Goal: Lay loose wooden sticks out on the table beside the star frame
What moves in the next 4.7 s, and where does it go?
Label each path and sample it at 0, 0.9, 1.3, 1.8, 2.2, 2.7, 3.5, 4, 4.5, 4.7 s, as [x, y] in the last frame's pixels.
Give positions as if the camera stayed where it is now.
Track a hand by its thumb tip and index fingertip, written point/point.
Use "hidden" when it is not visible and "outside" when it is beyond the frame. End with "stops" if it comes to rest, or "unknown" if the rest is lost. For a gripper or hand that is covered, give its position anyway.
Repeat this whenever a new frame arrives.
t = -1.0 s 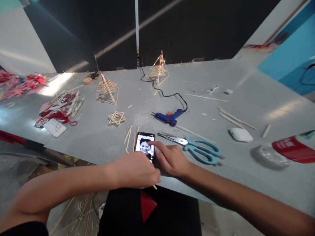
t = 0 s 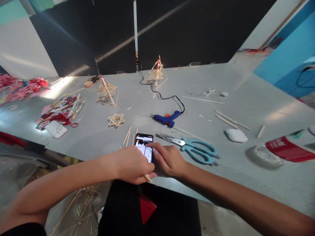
left hand: [153, 175]/[143, 170] [134, 109]/[135, 115] [131, 109]/[135, 115] [128, 108]/[133, 113] [128, 108]/[133, 113] [135, 111]/[135, 119] [130, 121]/[132, 117] [137, 132]/[130, 120] [137, 134]/[129, 125] [137, 134]/[131, 125]

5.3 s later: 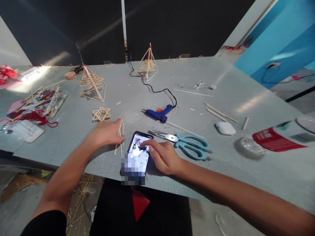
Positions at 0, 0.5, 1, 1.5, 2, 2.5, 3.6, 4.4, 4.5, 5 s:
bunch of short wooden sticks: [121, 134] [123, 132] [124, 127] [126, 106] [116, 111] [120, 116] [119, 115] [132, 109] [133, 111] [131, 111]
left hand: [125, 135]/[121, 122] [125, 138]/[116, 135] [122, 132]/[120, 131] [126, 114]/[124, 117] [124, 111]/[123, 110] [129, 115]/[130, 119] [127, 110]/[122, 122] [129, 111]/[126, 111] [129, 112]/[127, 112] [130, 112]/[128, 109]

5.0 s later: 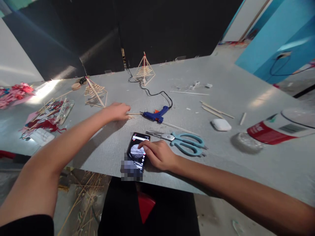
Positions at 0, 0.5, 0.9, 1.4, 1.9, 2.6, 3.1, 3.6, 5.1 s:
right hand: [144, 148]/[139, 148] [144, 148]/[139, 148] [145, 148]/[139, 148] [144, 148]/[139, 149] [144, 149]/[139, 150] [147, 139]/[141, 144] [146, 141]/[140, 145] stops

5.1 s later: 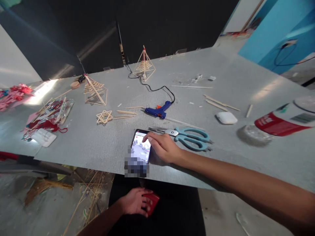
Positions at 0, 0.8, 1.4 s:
right hand: [149, 139]/[144, 143] [152, 134]/[146, 140] [154, 134]/[147, 132]

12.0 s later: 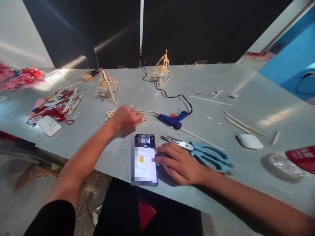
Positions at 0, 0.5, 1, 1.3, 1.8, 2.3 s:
left hand: [141, 116]/[135, 119] [143, 120]/[136, 122] [149, 126]/[140, 130] [148, 128]/[138, 133] [146, 124]/[140, 133] [147, 124]/[139, 132]
right hand: [167, 165]/[154, 161] [165, 170]/[150, 164] [162, 172]/[147, 165] [167, 168]/[153, 162] [164, 170]/[153, 161] [165, 163]/[154, 154]

